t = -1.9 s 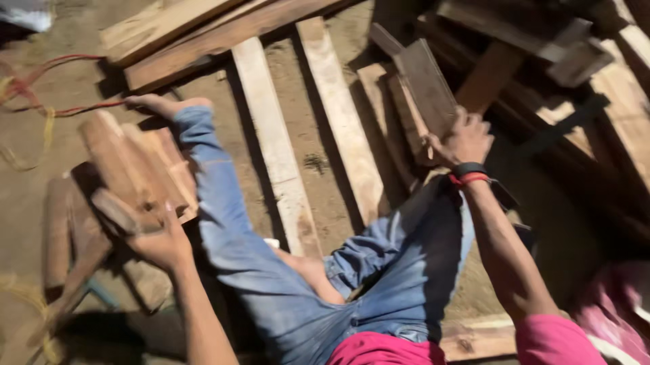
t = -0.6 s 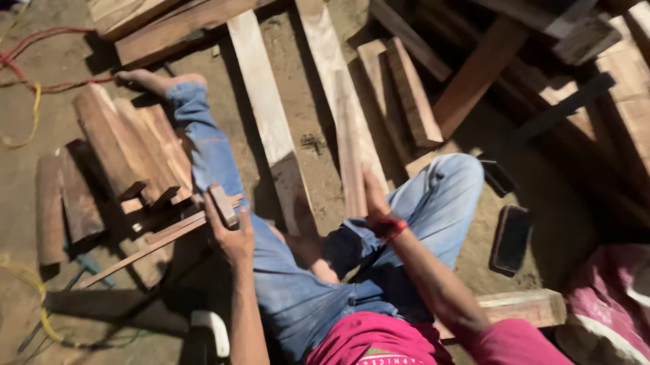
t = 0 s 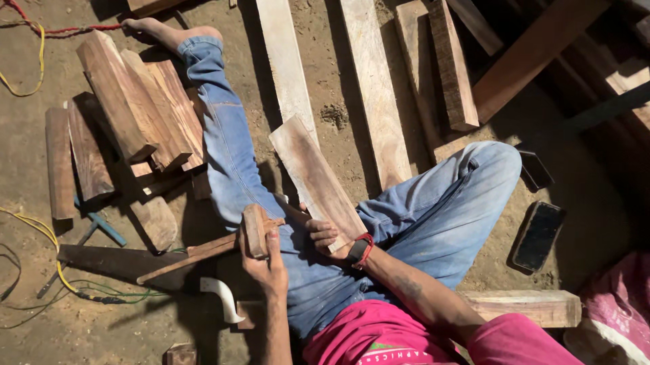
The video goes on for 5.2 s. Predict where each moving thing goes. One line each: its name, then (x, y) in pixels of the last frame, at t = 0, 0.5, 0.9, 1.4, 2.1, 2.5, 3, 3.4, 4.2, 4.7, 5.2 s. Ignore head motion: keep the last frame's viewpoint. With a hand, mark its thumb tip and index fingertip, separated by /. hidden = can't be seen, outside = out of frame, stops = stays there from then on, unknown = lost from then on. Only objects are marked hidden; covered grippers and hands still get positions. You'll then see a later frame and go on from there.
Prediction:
wooden marking gauge: (244, 237) (256, 197) (297, 193) (286, 195) (292, 235) (289, 241) (278, 186) (284, 216) (277, 176) (283, 220) (287, 237)
brown wooden block with pale streak: (316, 185) (316, 172) (362, 217) (322, 169) (322, 172) (303, 172) (302, 173) (303, 167) stops
left hand: (273, 232)/(250, 219) (302, 210)/(274, 183) (310, 254)/(323, 181) (331, 196)/(300, 177) (319, 239)/(296, 218) (319, 242)/(291, 226) (311, 188)/(287, 169) (314, 210)/(289, 186) (307, 177)/(282, 153) (315, 218)/(287, 198) (320, 238)/(291, 216)
right hand: (319, 215)/(312, 214) (331, 191)/(329, 184) (376, 213)/(360, 198) (334, 186)/(308, 188) (330, 205)/(309, 208) (321, 194)/(303, 204) (315, 199)/(303, 194) (316, 189)/(300, 191) (316, 184)/(300, 183) (310, 191)/(300, 196) (315, 181)/(303, 186)

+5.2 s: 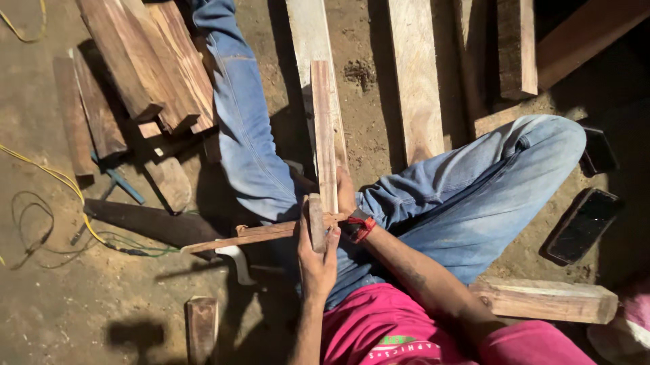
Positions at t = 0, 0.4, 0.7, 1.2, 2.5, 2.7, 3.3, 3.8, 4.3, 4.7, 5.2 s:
wooden marking gauge: (303, 226) (270, 186) (287, 147) (293, 151) (288, 91) (286, 91) (287, 101) (293, 166) (288, 89) (222, 78) (291, 190)
brown wooden block with pale streak: (324, 138) (335, 146) (346, 150) (340, 168) (321, 179) (321, 176) (321, 181) (321, 181) (321, 172) (308, 102) (337, 162)
left hand: (338, 230)/(308, 204) (308, 187)/(283, 170) (336, 153)/(288, 126) (340, 153)/(300, 130) (321, 92)/(297, 80) (320, 87)/(294, 65) (322, 105)/(297, 85) (326, 170)/(300, 153) (322, 84)/(292, 62) (239, 98)/(248, 70) (306, 198)/(290, 179)
right hand: (335, 159)/(322, 164) (346, 176)/(326, 183) (340, 181)/(336, 193) (351, 160)/(327, 165) (331, 172)/(317, 169) (331, 167)/(316, 163) (333, 168)/(323, 163) (327, 176)/(313, 171) (333, 162)/(319, 160) (338, 90)/(324, 84) (351, 163)/(312, 174)

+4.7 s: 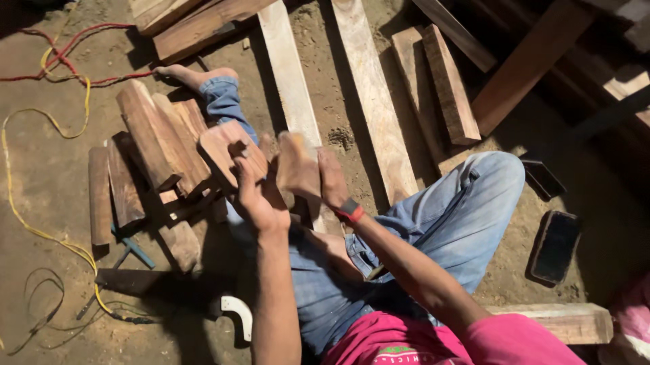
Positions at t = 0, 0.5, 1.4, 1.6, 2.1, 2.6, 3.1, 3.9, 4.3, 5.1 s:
wooden marking gauge: (232, 155) (290, 242) (294, 226) (298, 276) (297, 227) (292, 200) (297, 228) (295, 237) (294, 264) (282, 206)
brown wooden block with pale streak: (300, 167) (328, 215) (321, 204) (320, 206) (318, 199) (317, 195) (319, 198) (319, 197) (317, 198) (312, 202)
left hand: (245, 169)/(251, 147) (303, 248)/(289, 234) (323, 225)/(302, 210) (329, 269)/(308, 249) (329, 223)/(306, 205) (322, 203)/(301, 184) (325, 228)/(302, 206) (323, 231)/(299, 209) (325, 263)/(300, 242) (327, 221)/(291, 189)
right hand: (323, 156)/(312, 153) (341, 215)/(307, 227) (331, 212)/(310, 216) (330, 212)/(314, 215) (326, 207)/(313, 208) (324, 203)/(309, 202) (328, 207)/(311, 211) (320, 213)/(308, 214) (328, 208)/(313, 215) (327, 200)/(310, 207)

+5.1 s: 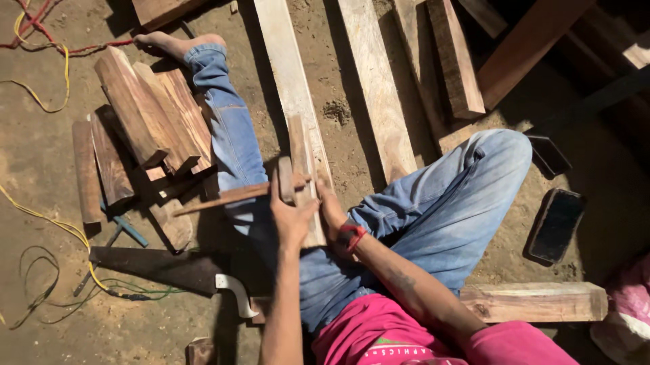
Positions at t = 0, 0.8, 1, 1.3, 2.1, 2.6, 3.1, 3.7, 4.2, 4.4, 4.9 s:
wooden marking gauge: (272, 185) (288, 193) (282, 156) (282, 175) (277, 146) (275, 132) (277, 140) (281, 142) (279, 135) (285, 172) (281, 135)
brown wooden block with pale streak: (306, 180) (320, 199) (319, 204) (318, 207) (319, 206) (316, 202) stops
left hand: (320, 200)/(282, 167) (320, 185)/(294, 175) (310, 162)/(288, 150) (315, 175)/(291, 162) (308, 140)/(287, 123) (294, 131)/(284, 113) (307, 133)/(281, 123) (311, 140)/(287, 127) (310, 125)/(287, 112) (316, 164)/(292, 149) (312, 135)/(290, 118)

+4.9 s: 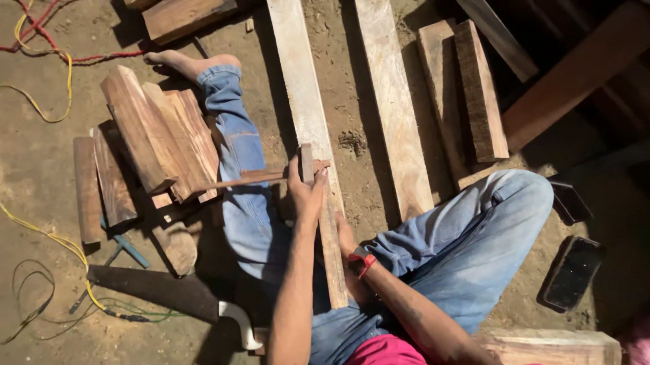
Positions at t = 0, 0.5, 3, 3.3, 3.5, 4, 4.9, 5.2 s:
wooden marking gauge: (292, 170) (302, 232) (223, 197) (243, 120) (245, 113) (179, 113) (219, 208) (214, 207)
brown wooden block with pale streak: (329, 235) (333, 240) (256, 86) (245, 78) (249, 75) (204, 70) (98, 172) (98, 172)
reddish wooden block: (571, 81) (571, 81) (571, 81) (571, 81) (571, 81) (571, 81) (579, 71) (598, 74)
left hand: (325, 172)/(303, 152) (334, 220)/(304, 198) (253, 190)/(215, 175) (291, 121)/(229, 94) (294, 102)/(223, 86) (239, 108)/(167, 84) (241, 203)/(207, 193) (236, 206)/(202, 195)

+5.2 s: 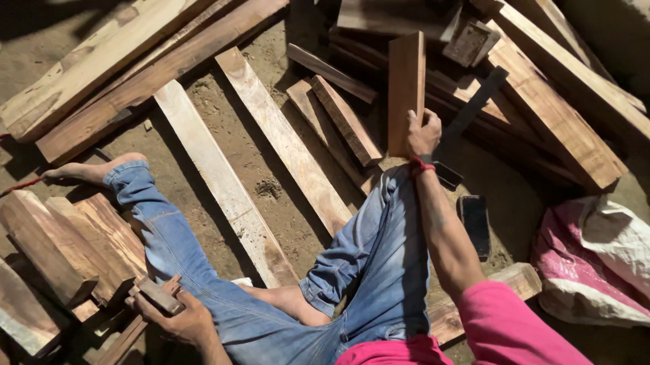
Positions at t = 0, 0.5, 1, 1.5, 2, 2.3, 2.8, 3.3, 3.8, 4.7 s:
wooden marking gauge: (152, 301) (191, 300) (219, 323) (242, 308) (234, 326) (250, 331) (252, 324) (253, 323) (230, 268) (244, 292)
reddish wooden block: (406, 93) (317, 202) (287, 243) (277, 246) (256, 266) (259, 259) (262, 259) stops
left hand: (177, 292)/(136, 293) (215, 282)/(177, 283) (255, 310)/(213, 303) (272, 297)/(248, 289) (257, 315)/(248, 307) (278, 318)/(257, 315) (282, 303)/(256, 294) (281, 302)/(254, 291) (262, 256)/(241, 248) (274, 280)/(248, 268)
right hand: (410, 108)/(424, 107) (340, 218)/(311, 209) (313, 253)/(282, 260) (298, 247)/(285, 244) (275, 273)/(271, 263) (282, 271)/(266, 288) (280, 276)/(267, 284) (276, 272)/(263, 284) (275, 264)/(258, 268) (277, 265)/(263, 278)

